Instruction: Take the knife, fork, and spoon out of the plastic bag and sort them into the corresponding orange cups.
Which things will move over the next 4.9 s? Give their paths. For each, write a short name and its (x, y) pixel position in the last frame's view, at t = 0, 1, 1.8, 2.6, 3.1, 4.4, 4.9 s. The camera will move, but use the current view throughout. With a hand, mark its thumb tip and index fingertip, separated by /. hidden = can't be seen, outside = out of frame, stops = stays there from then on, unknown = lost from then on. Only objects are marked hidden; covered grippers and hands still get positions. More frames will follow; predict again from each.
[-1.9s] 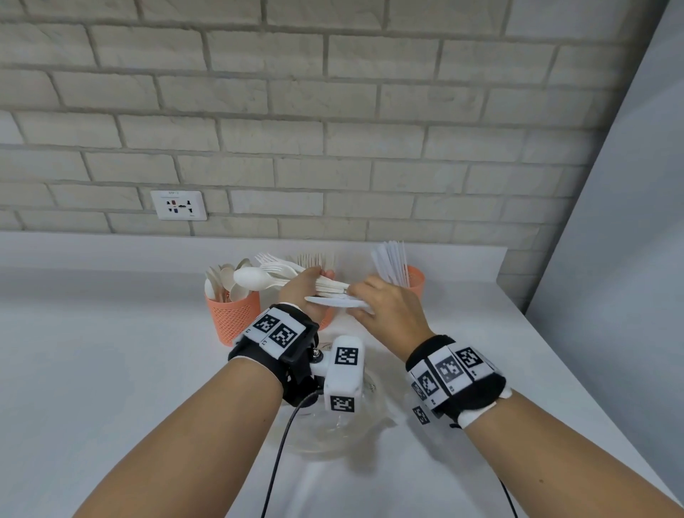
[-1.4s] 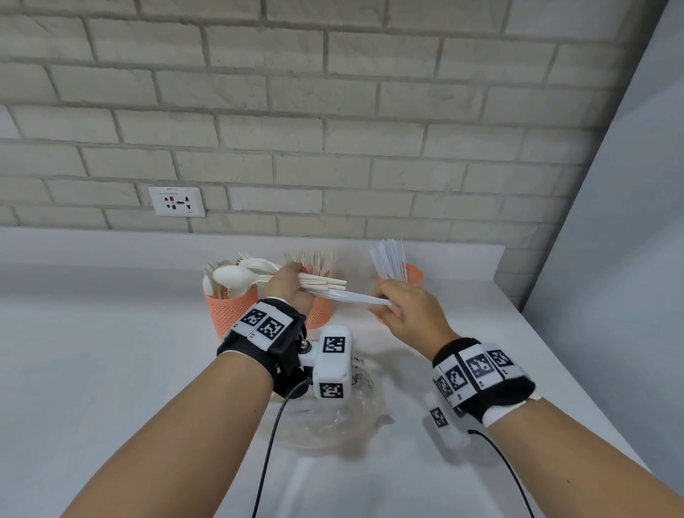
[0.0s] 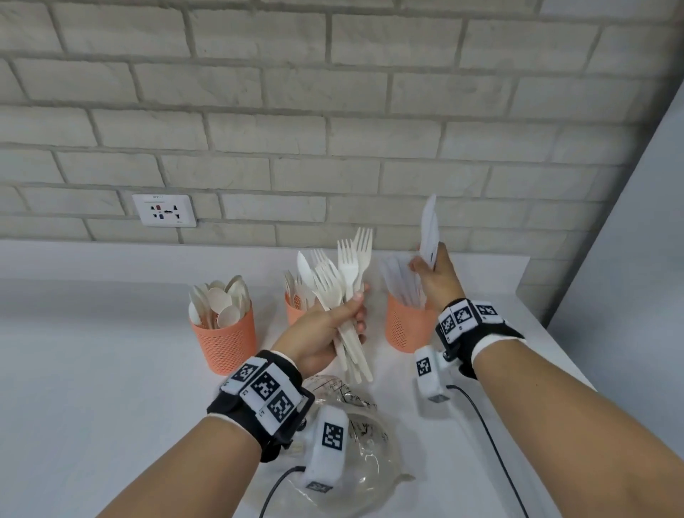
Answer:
bunch of white plastic cutlery: (340, 299) (316, 291) (291, 296) (285, 297) (283, 295) (272, 296) (274, 306)
bunch of white plastic forks: hidden hidden hidden (332, 339) (302, 265) (311, 277) (315, 268)
left hand: (366, 295)/(371, 291) (349, 300)/(353, 280) (321, 304)/(330, 294) (298, 278)/(313, 301) (310, 300)/(317, 295) (305, 298)/(321, 303) (307, 315)/(326, 320)
right hand: (418, 256)/(420, 246) (306, 302)/(322, 283) (292, 287)/(290, 292) (345, 351)/(343, 359) (287, 295)/(303, 290) (306, 248)/(298, 281) (302, 256)/(304, 276)

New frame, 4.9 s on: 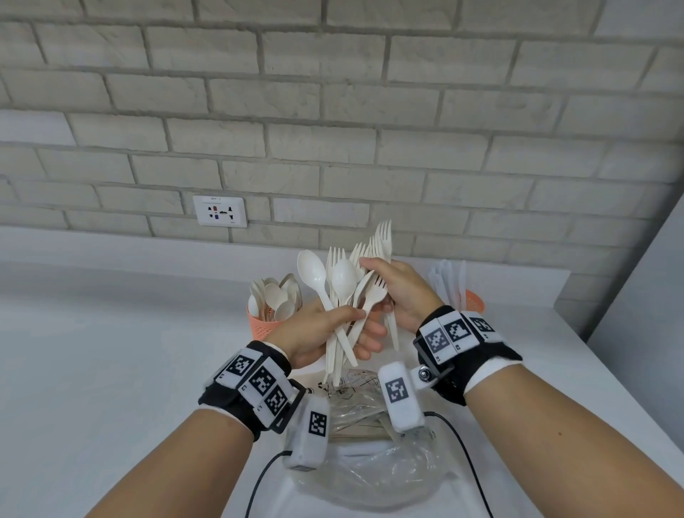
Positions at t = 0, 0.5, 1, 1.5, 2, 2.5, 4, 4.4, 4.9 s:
bunch of white plastic cutlery: (336, 301) (325, 302) (313, 298) (287, 297) (284, 282) (283, 283) (295, 278) (307, 289) (281, 292)
bunch of white plastic forks: (383, 267) (382, 267) (373, 262) (396, 250) (362, 268) (342, 294) hidden hidden hidden
white plastic fork: hidden hidden hidden (284, 271) (275, 255) (275, 256) hidden hidden (381, 247)
left hand: (366, 312)/(384, 316) (357, 305)/(366, 311) (345, 307)/(354, 314) (314, 298)/(323, 299) (306, 281)/(316, 277) (306, 282)/(315, 281) (302, 286)/(290, 276) (317, 303)/(306, 283) (302, 288)/(291, 308)
right hand: (360, 257)/(362, 275) (367, 253)/(368, 265) (373, 241)/(363, 246) (396, 224)/(403, 217) (357, 259)/(364, 242) (341, 259)/(334, 250) (299, 261)/(299, 257) (318, 271)/(309, 275) (410, 200)/(399, 204)

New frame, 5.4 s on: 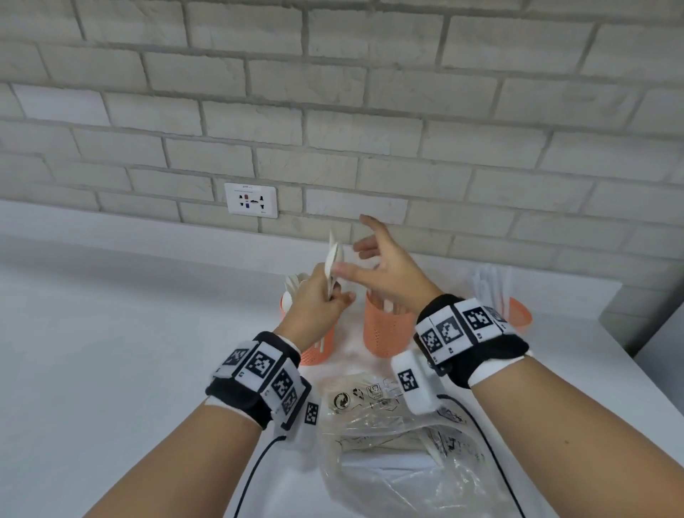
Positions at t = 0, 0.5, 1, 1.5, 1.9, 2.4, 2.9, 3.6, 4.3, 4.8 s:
clear plastic bag: (406, 451) (406, 451) (406, 451) (406, 451) (406, 451) (406, 451) (391, 423) (384, 440) (398, 446) (408, 457)
bunch of white plastic cutlery: (331, 278) (361, 258) (321, 274) (313, 288) (303, 302) (305, 304) hidden hidden hidden hidden
bunch of white plastic cutlery: (390, 454) (390, 454) (390, 454) (390, 454) (390, 454) (390, 454) (390, 454) (362, 439) (395, 440) (444, 423)
left hand: (354, 287)/(346, 268) (314, 301)/(282, 255) (328, 320)/(294, 266) (323, 327)/(294, 273) (318, 324)/(289, 269) (384, 396)/(369, 408) (358, 409)/(388, 362) (325, 422)/(371, 377) (339, 393)/(370, 366) (348, 383)/(360, 339)
right hand: (334, 262)/(355, 219) (360, 223)/(381, 195) (302, 253)/(315, 238) (299, 260)/(304, 261) (304, 277)/(300, 277) (366, 319)/(372, 328) (397, 455)/(374, 379) (376, 449)/(373, 422) (384, 448)/(370, 412) (387, 424)/(391, 400)

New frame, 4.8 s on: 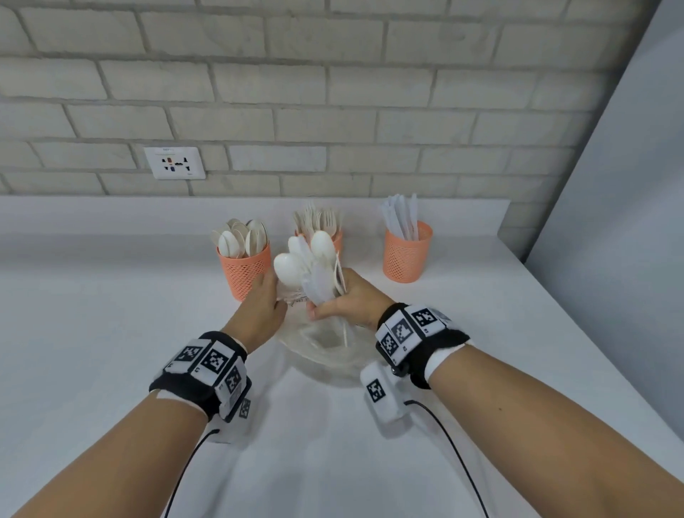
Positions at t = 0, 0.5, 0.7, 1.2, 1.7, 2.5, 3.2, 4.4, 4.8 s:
clear plastic bag: (329, 342) (332, 352) (334, 336) (345, 346) stops
bunch of white plastic cutlery: (315, 276) (381, 255) (399, 254) (346, 267) (317, 266) (299, 250) (310, 253) (331, 225) (343, 209)
bunch of white plastic knives: hidden hidden hidden hidden hidden (341, 223) (343, 251) (370, 255) (430, 179)
left hand: (280, 300)/(287, 265) (302, 326)/(303, 329) (287, 323)/(283, 326) (370, 258)/(357, 252) (340, 255)/(339, 248) (327, 238)/(329, 235) (339, 250)/(344, 239) (355, 232)/(353, 229) (359, 223)/(356, 217)
right hand: (306, 316)/(305, 295) (347, 265)/(349, 261) (367, 248)/(372, 246) (319, 282)/(307, 268) (305, 297)/(296, 276) (336, 237)/(343, 252) (335, 254)/(333, 259) (361, 233)/(353, 240) (432, 171)/(429, 165)

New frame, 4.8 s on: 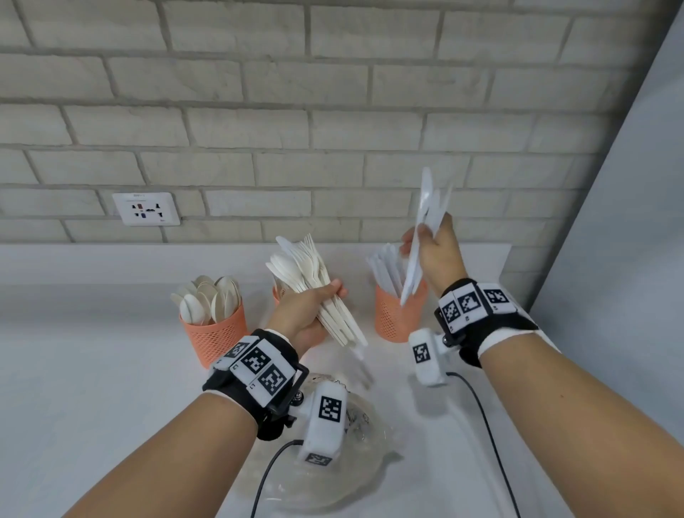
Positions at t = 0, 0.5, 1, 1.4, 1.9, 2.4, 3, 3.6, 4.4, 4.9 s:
bunch of white plastic cutlery: (314, 288) (319, 283) (321, 287) (328, 291) (323, 313) (314, 309) (289, 302) (279, 305) (266, 306) (272, 293)
bunch of white plastic knives: (422, 235) (404, 267) (387, 272) hidden hidden hidden hidden hidden hidden hidden
white plastic knife: (291, 254) (301, 245) (313, 246) (337, 243) (411, 200) (395, 262) hidden hidden hidden hidden
bunch of white plastic forks: hidden hidden hidden hidden hidden hidden (319, 273) (309, 263) (300, 258) (305, 270)
left hand: (341, 285)/(338, 280) (344, 284)/(346, 276) (351, 288)/(347, 281) (352, 304)/(342, 294) (343, 313)/(344, 312) (339, 303)/(340, 302) (320, 298)/(326, 292) (308, 290)/(317, 283) (292, 283)/(305, 294) (290, 267)/(315, 258)
right hand: (425, 225)/(421, 217) (406, 251)/(401, 244) (370, 219)/(368, 211) (335, 224)/(337, 235) (425, 179)/(420, 184) (388, 258)/(391, 249) (316, 265)/(308, 279) (292, 267)/(291, 276) (284, 263)/(284, 268) (293, 286)/(294, 287)

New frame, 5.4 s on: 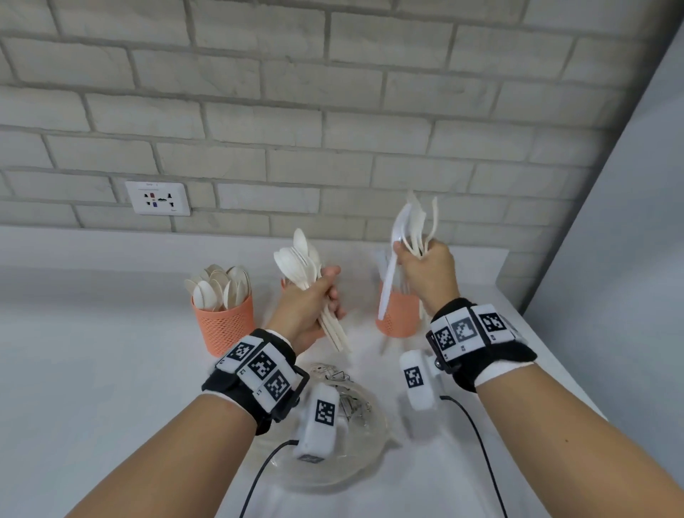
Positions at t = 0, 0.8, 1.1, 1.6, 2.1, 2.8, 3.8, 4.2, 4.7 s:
bunch of white plastic cutlery: (310, 286) (283, 285) (256, 277) (255, 282) (261, 281) (262, 288) (258, 274) (264, 262) (283, 227)
bunch of white plastic forks: (419, 240) (402, 219) (357, 224) (321, 252) (299, 271) hidden hidden hidden hidden
left hand: (338, 269)/(339, 271) (300, 276)/(304, 265) (276, 267)/(279, 254) (274, 275)/(280, 262) (276, 276)/(286, 262) (289, 283)/(298, 273) (281, 277)/(274, 285) (285, 281)/(272, 272) (225, 264)/(206, 237)
right hand: (397, 241)/(396, 245) (390, 224)/(389, 223) (344, 218)/(340, 223) (312, 252)/(326, 253) (317, 248)/(312, 242) (282, 266)/(270, 252) (255, 254)/(269, 234) (265, 248)/(268, 242) (266, 218)/(274, 204)

